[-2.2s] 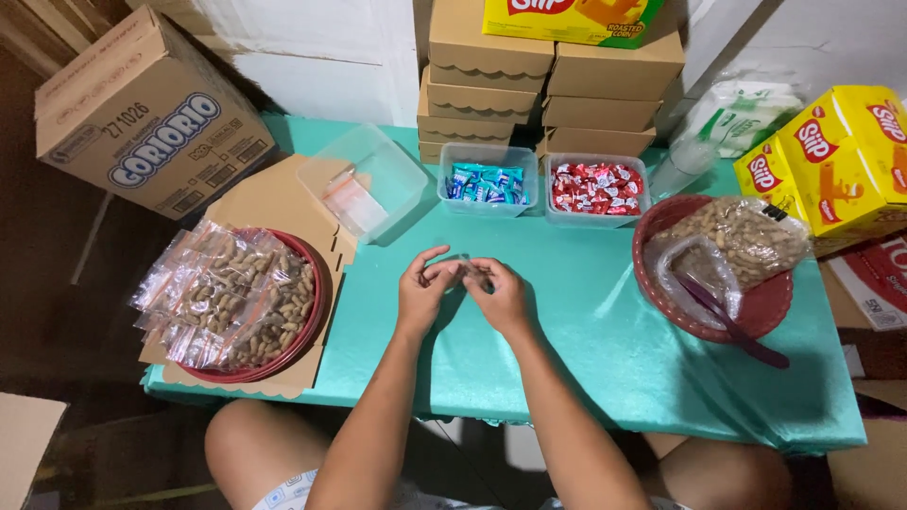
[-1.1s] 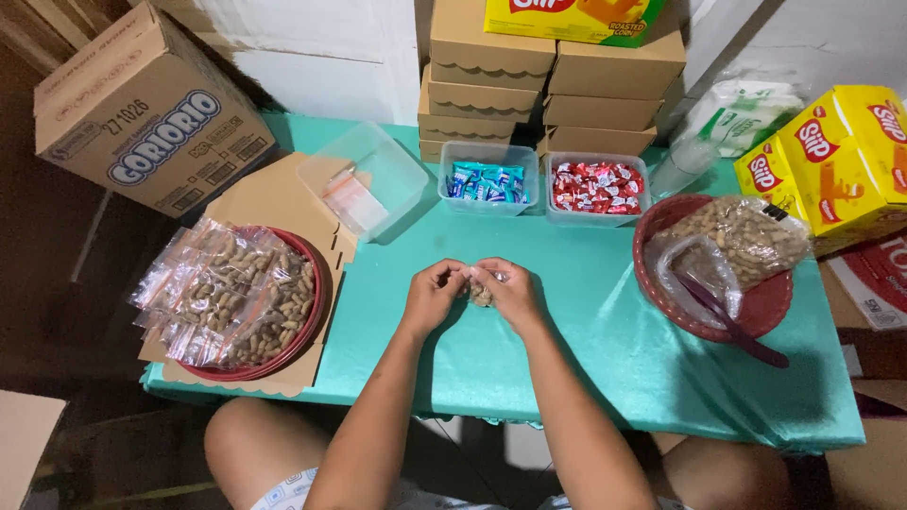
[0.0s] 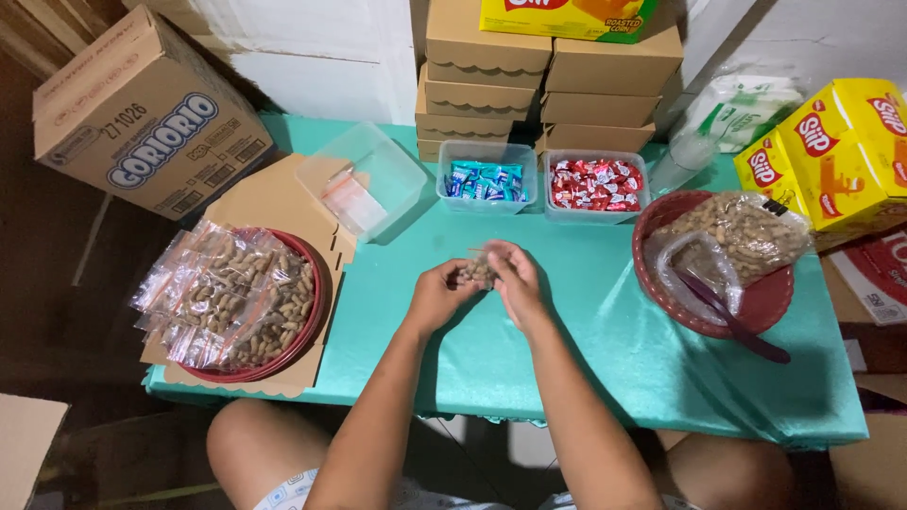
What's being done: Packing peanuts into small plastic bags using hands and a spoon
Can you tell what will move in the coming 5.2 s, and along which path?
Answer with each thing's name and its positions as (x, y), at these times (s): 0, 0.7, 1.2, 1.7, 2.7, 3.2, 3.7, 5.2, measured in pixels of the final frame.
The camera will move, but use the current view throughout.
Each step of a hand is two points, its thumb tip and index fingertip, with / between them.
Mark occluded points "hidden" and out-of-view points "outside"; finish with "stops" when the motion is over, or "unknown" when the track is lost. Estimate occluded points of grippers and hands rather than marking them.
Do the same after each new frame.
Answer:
small zip bag filled with peanuts: (479, 271) (463, 256) (461, 261) (465, 269) (459, 264) (464, 272) stops
left hand: (484, 286)/(477, 264) (470, 265)/(468, 255) (466, 266)/(461, 251) (470, 276)/(461, 260) (471, 278)/(453, 243) (468, 273)/(459, 257) (463, 265)/(459, 250) (465, 271)/(461, 250)
right hand: (488, 252)/(490, 243) (466, 281)/(478, 251) (473, 269)/(476, 261) stops

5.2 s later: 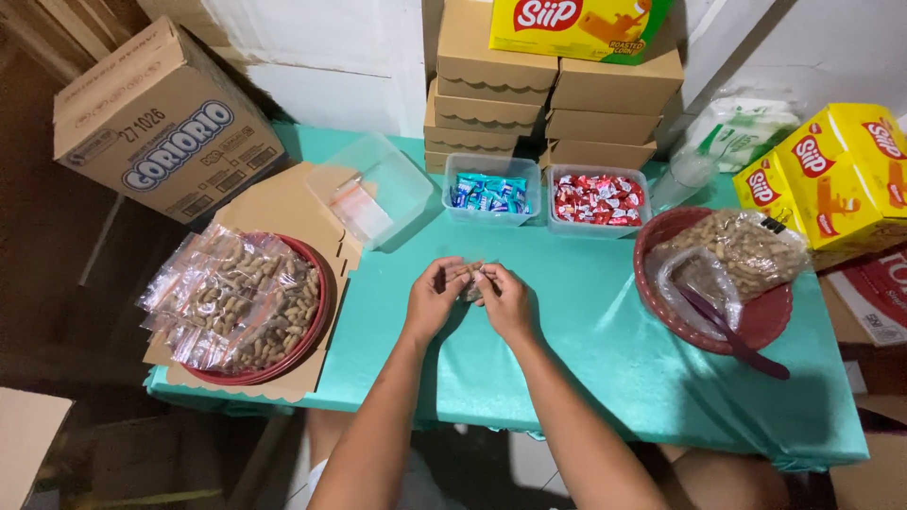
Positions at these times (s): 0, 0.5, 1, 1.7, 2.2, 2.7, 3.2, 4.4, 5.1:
small zip bag filled with peanuts: (469, 280) (472, 280) (473, 260) (469, 271) (384, 245) (240, 289) (234, 294) (241, 285) (241, 285)
left hand: (467, 280)/(464, 259) (484, 287)/(463, 251) (475, 283)/(459, 246) (460, 275)/(453, 254) (458, 278)/(465, 274) (444, 280)/(455, 261) (445, 283)/(453, 266) (483, 306)/(484, 297) (459, 292)/(462, 292)
right hand: (480, 274)/(479, 273) (490, 268)/(486, 270) (480, 277)/(493, 250) (478, 279)/(485, 259) (383, 261)/(389, 231) (242, 291)/(235, 268) (243, 292)/(233, 269) (495, 272)/(493, 259) (356, 200)/(363, 198)

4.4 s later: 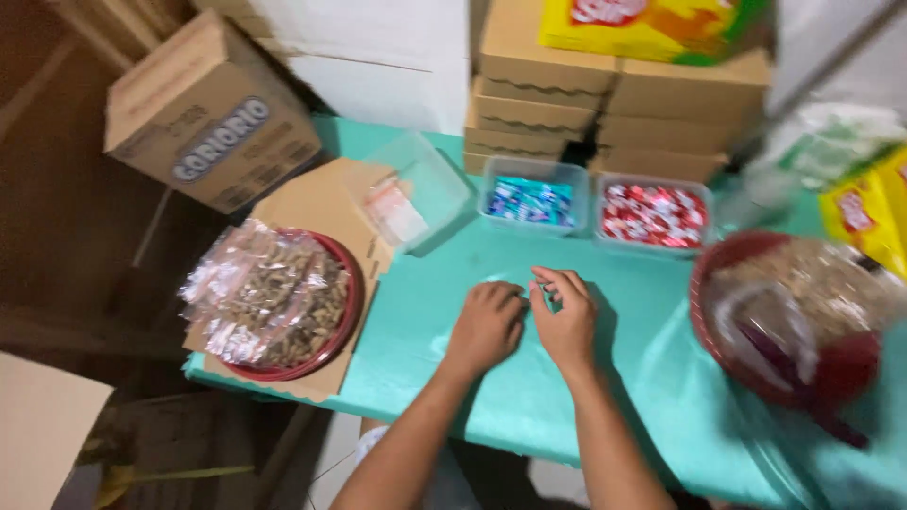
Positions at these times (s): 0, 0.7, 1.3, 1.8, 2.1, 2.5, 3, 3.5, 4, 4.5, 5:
empty small clear zip bag: (395, 211) (388, 204) (380, 200) (514, 265) (521, 304) (516, 300) (519, 294) (515, 294) (537, 286) (526, 296) (526, 295)
left hand: (520, 317)/(522, 308) (496, 303)/(498, 303) (508, 316)/(512, 302) (483, 278)/(494, 272) (500, 285)/(499, 271) (495, 288)/(501, 278) (515, 302)/(516, 298) (510, 294)/(499, 265) (529, 271)/(537, 267) (519, 272)/(518, 274) (519, 273)/(534, 278)
right hand: (536, 286)/(535, 272) (396, 196)/(403, 193) (393, 178)/(391, 183) (540, 245)/(539, 242) (537, 284)/(535, 284) (536, 288)/(543, 282) (523, 300)/(520, 289) (536, 290)/(525, 290) (556, 279)/(545, 281) (544, 271)/(536, 273) (543, 272)/(535, 275)

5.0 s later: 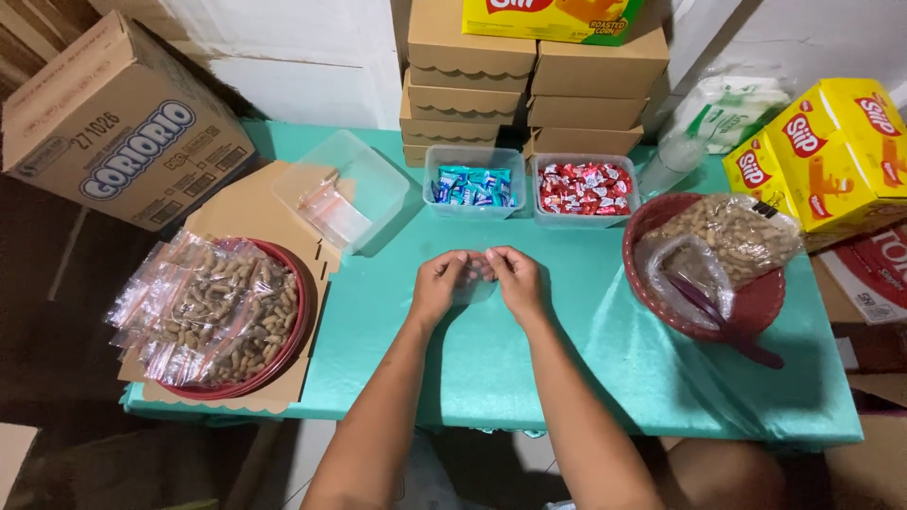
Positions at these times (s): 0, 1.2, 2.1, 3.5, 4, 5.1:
empty small clear zip bag: (476, 275) (483, 263) (480, 263) (462, 258) (485, 261) (486, 271)
left hand: (467, 254)/(482, 257) (483, 270)/(480, 262) (469, 259)/(468, 259) (447, 251)/(431, 233) (493, 281)/(490, 243) (491, 282)/(477, 248)
right hand: (490, 252)/(483, 255) (489, 260)/(487, 254) (496, 260)/(489, 258) (479, 265)/(483, 258) (479, 262)/(484, 255) (650, 251)/(655, 238)

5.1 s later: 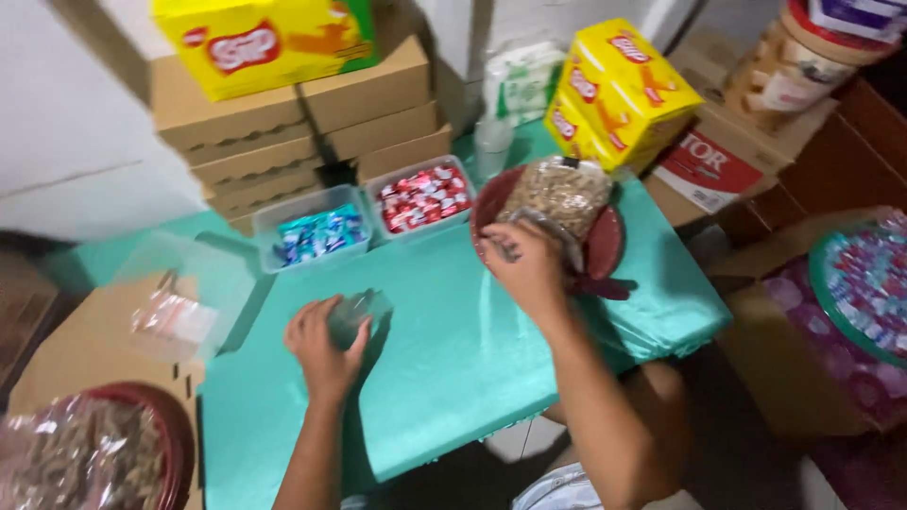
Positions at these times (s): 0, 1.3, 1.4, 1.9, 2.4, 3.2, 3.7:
purple plastic spoon: (578, 280) (582, 257) (586, 253) (590, 247) (589, 248) (577, 262) (586, 251)
right hand: (484, 243)/(483, 230) (576, 260)/(570, 257) (581, 256)/(576, 252) (585, 254)/(584, 244) (585, 254)/(583, 245) (571, 268)/(568, 255) (582, 254)/(576, 252)

